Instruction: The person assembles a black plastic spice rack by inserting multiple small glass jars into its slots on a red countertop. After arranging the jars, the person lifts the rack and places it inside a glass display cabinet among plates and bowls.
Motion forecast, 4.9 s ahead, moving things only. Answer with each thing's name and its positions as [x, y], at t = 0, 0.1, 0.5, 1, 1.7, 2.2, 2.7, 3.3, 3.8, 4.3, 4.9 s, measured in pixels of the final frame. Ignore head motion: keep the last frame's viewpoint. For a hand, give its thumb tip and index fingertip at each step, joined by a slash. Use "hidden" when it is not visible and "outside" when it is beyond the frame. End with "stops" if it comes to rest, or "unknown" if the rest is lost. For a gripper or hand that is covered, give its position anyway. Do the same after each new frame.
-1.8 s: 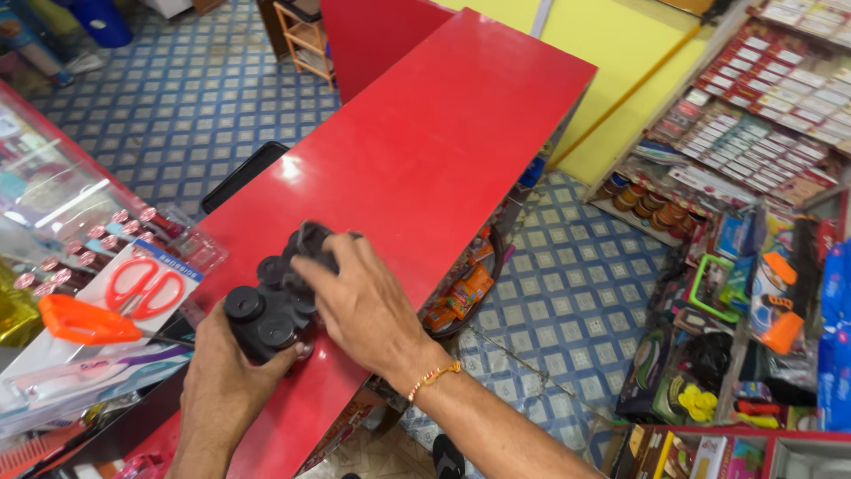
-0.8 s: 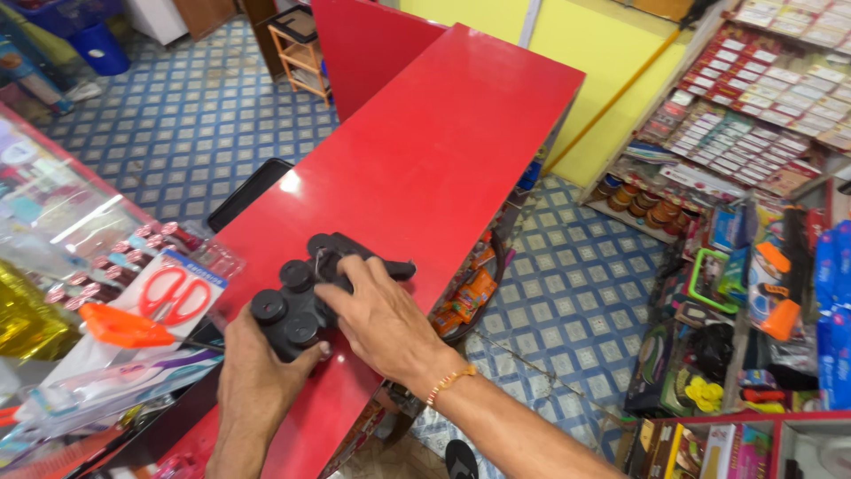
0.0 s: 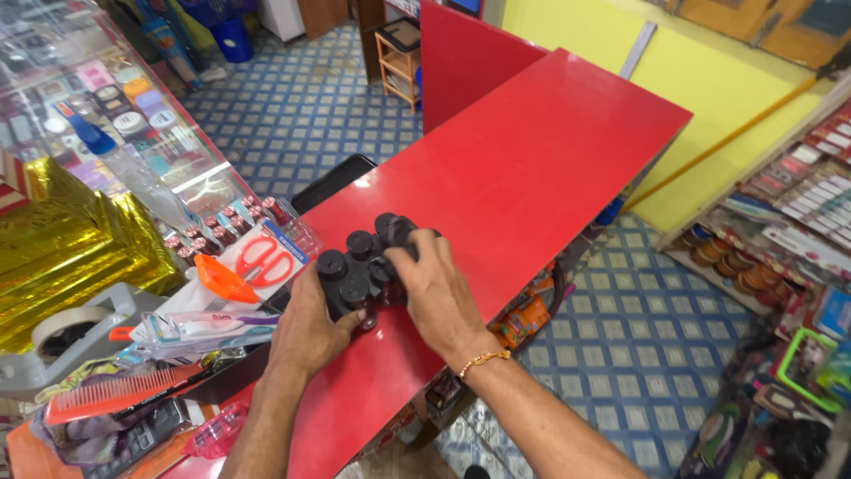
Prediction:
black spice rack with jars: [362, 270] [365, 265] [372, 268] [360, 264] [330, 267] [364, 266] [385, 267] [391, 261] [378, 251] [377, 253] [363, 249]
black cloth: [403, 237] [409, 230] [411, 249] [386, 257] [364, 239] [417, 232] [405, 235] [396, 230] [432, 260] [417, 284] [397, 268]
small glass jar with black lid: hidden hidden hidden hidden hidden [325, 271] [357, 281] [367, 275] [367, 271] [370, 271] [362, 273]
left hand: [362, 318]/[320, 258] [365, 313]/[321, 255] [367, 322]/[320, 262] [356, 322]/[308, 259] [342, 320]/[294, 263] [359, 324]/[318, 276] [410, 323]/[323, 270] [372, 294]/[340, 276] [394, 307]/[370, 305] [380, 308]/[376, 301] [338, 289]/[339, 287]
right hand: [413, 281]/[387, 253] [420, 275]/[396, 247] [408, 305]/[378, 278] [381, 311]/[352, 284] [327, 287]/[291, 255] [423, 238]/[427, 205] [414, 275]/[401, 231] [408, 277]/[387, 241] [439, 267]/[442, 238] [398, 318]/[386, 283] [405, 246]/[409, 227]

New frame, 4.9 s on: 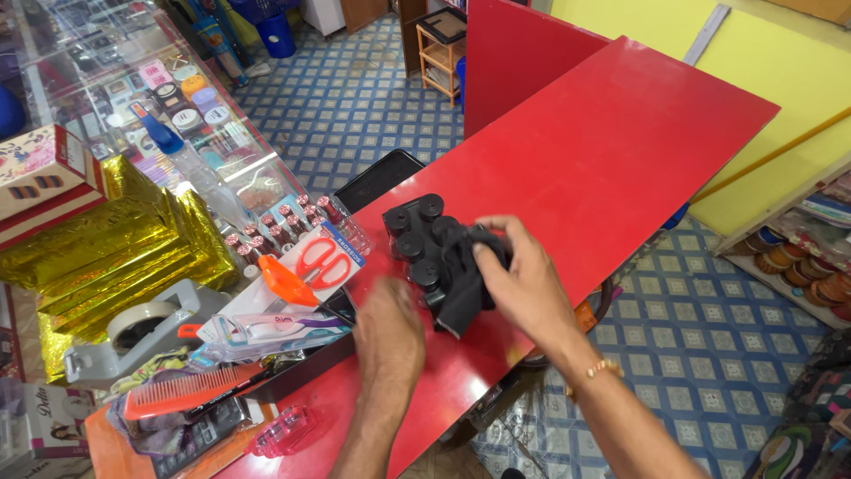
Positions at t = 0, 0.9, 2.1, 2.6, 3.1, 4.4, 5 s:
black spice rack with jars: [425, 250] [429, 232] [422, 229] [424, 238] [426, 243] [433, 247] [435, 246]
black cloth: [468, 273] [437, 234] [441, 230] [443, 250] [512, 248] [468, 305] [471, 312]
left hand: [399, 291]/[400, 289] [428, 217]/[419, 199] [415, 223]/[408, 202] [409, 246]/[412, 227] [433, 295]/[449, 260] [408, 284]/[404, 235] [421, 294]/[416, 253]
right hand: [480, 249]/[481, 228] [446, 276]/[441, 255] [435, 281]/[440, 266] [441, 293]/[458, 296] [507, 250]/[529, 238] [469, 331]/[456, 275] [473, 336]/[457, 277]

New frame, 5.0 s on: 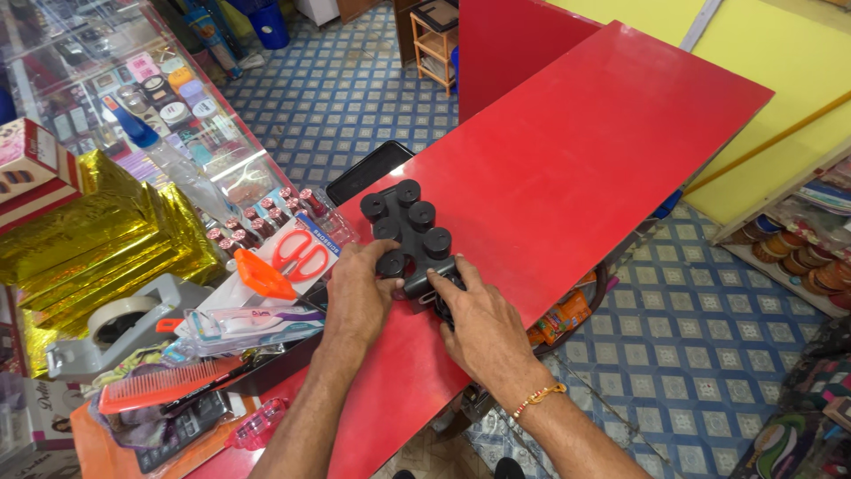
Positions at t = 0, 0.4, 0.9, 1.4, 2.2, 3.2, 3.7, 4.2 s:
black spice rack with jars: [408, 237] [409, 238] [405, 237] [407, 239] [416, 239] [411, 242] [420, 249] [433, 244]
black cloth: [445, 303] [443, 302] [440, 302] [448, 295] [475, 252] [436, 295] [489, 274] [490, 280]
small glass jar with black lid: [391, 265] [393, 266] [396, 263] [398, 259] [398, 241] [380, 232] [409, 257] [456, 273]
left hand: [397, 285]/[392, 244] [390, 284]/[398, 246] [387, 283]/[401, 244] [393, 271]/[374, 265] [417, 291]/[415, 287] [419, 280]/[414, 269] [438, 308]/[434, 297] [423, 281]/[421, 285]
right hand: [447, 327]/[432, 268] [448, 325]/[431, 266] [447, 326]/[426, 266] [454, 318]/[433, 268] [480, 271]/[483, 231] [463, 331]/[444, 283] [503, 282]/[503, 255] [496, 287]/[505, 259]

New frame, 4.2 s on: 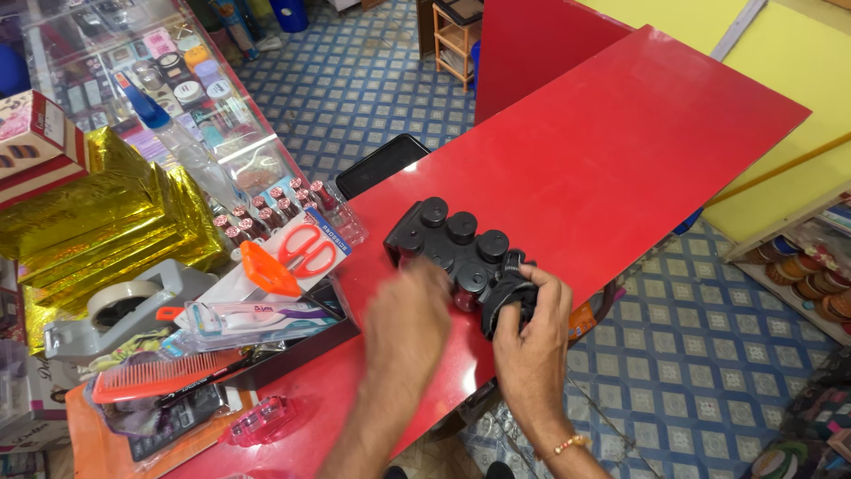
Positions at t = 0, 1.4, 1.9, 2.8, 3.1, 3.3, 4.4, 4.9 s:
black spice rack with jars: [449, 253] [449, 233] [451, 235] [456, 232] stops
black cloth: [507, 295] [469, 286] [447, 290] [446, 300] [446, 295] stops
small glass jar with black lid: [469, 283] [492, 235] stops
left hand: [434, 289]/[432, 293] [440, 275]/[417, 246] [441, 274]/[417, 244] [436, 278]/[428, 247] [448, 271]/[416, 259] [453, 269]/[412, 261] [442, 277]/[442, 227] [451, 270]/[423, 238]
right hand: [514, 304]/[524, 274] [456, 276]/[462, 272] [420, 283]/[440, 262] [424, 292]/[442, 276] [425, 285]/[442, 286] [427, 286]/[443, 289] [426, 284]/[443, 278] [425, 284]/[443, 285]

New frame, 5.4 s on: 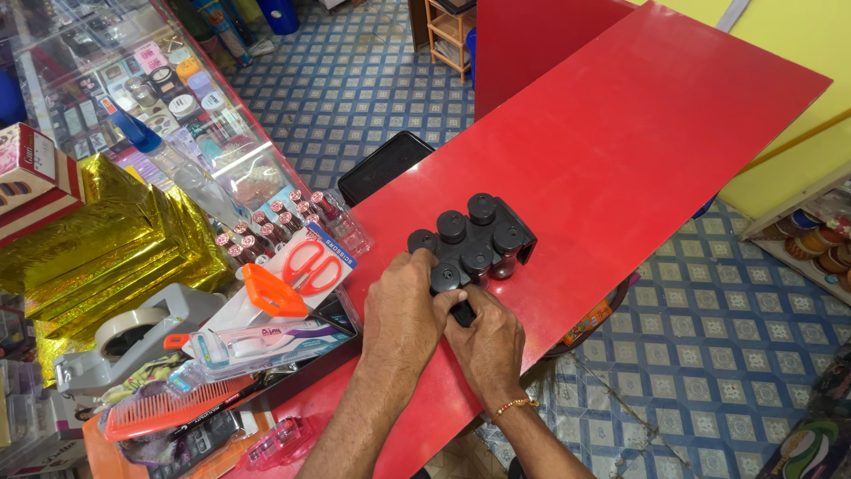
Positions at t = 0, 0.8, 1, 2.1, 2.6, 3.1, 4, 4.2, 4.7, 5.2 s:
black spice rack with jars: [468, 246] [467, 245] [466, 245] [461, 255] [472, 252] [469, 267] [449, 284] stops
black cloth: [463, 313] [465, 311] [464, 312] [460, 253] [444, 281] [492, 279] [489, 335] [524, 324] [536, 334] [494, 348]
small glass jar with black lid: [505, 247] [505, 247] [505, 247] hidden hidden [503, 222] [440, 227] [440, 226] stops
left hand: [460, 297]/[433, 271] [467, 287]/[424, 275] [467, 287]/[422, 277] [442, 314]/[410, 228] [439, 314]/[414, 233] [467, 337]/[422, 291] [464, 339]/[427, 315] [480, 354]/[433, 320] [483, 345]/[457, 342] [449, 351]/[449, 337]
right hand: [442, 306]/[458, 303] [447, 300]/[461, 304] [445, 303]/[461, 302] [462, 260]/[467, 224] [460, 291]/[440, 256] [498, 281]/[487, 254] [497, 379]/[470, 347] [532, 347]/[516, 321] [539, 327]/[545, 304] [504, 373]/[478, 334]

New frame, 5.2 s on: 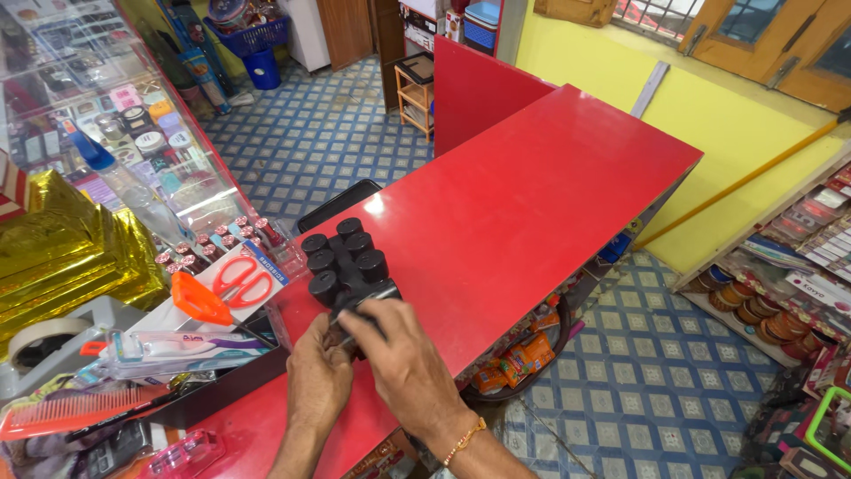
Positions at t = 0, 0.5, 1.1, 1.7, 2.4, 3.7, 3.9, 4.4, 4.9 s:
black spice rack with jars: [348, 277] [351, 281] [347, 278] [357, 291] [384, 299] [367, 305] [374, 306] [374, 311] [383, 315]
black cloth: [366, 319] [375, 289] [412, 314] [407, 332] [381, 356] [394, 255] [377, 262] [436, 265] [461, 295]
left hand: [344, 339]/[346, 327] [351, 311]/[351, 309] [333, 301]/[336, 300] [338, 317]/[343, 305] [351, 360]/[361, 344] [338, 333]/[324, 324] [342, 332]/[330, 324] [331, 331]/[333, 334] [338, 336]/[340, 343]
right hand: [375, 342]/[351, 305] [388, 300]/[373, 264] [410, 318]/[410, 297] [395, 316]/[413, 295] [368, 361]/[373, 333] [414, 272]/[385, 243] [389, 303]/[356, 272] [453, 263]/[438, 239] [477, 284]/[471, 260]

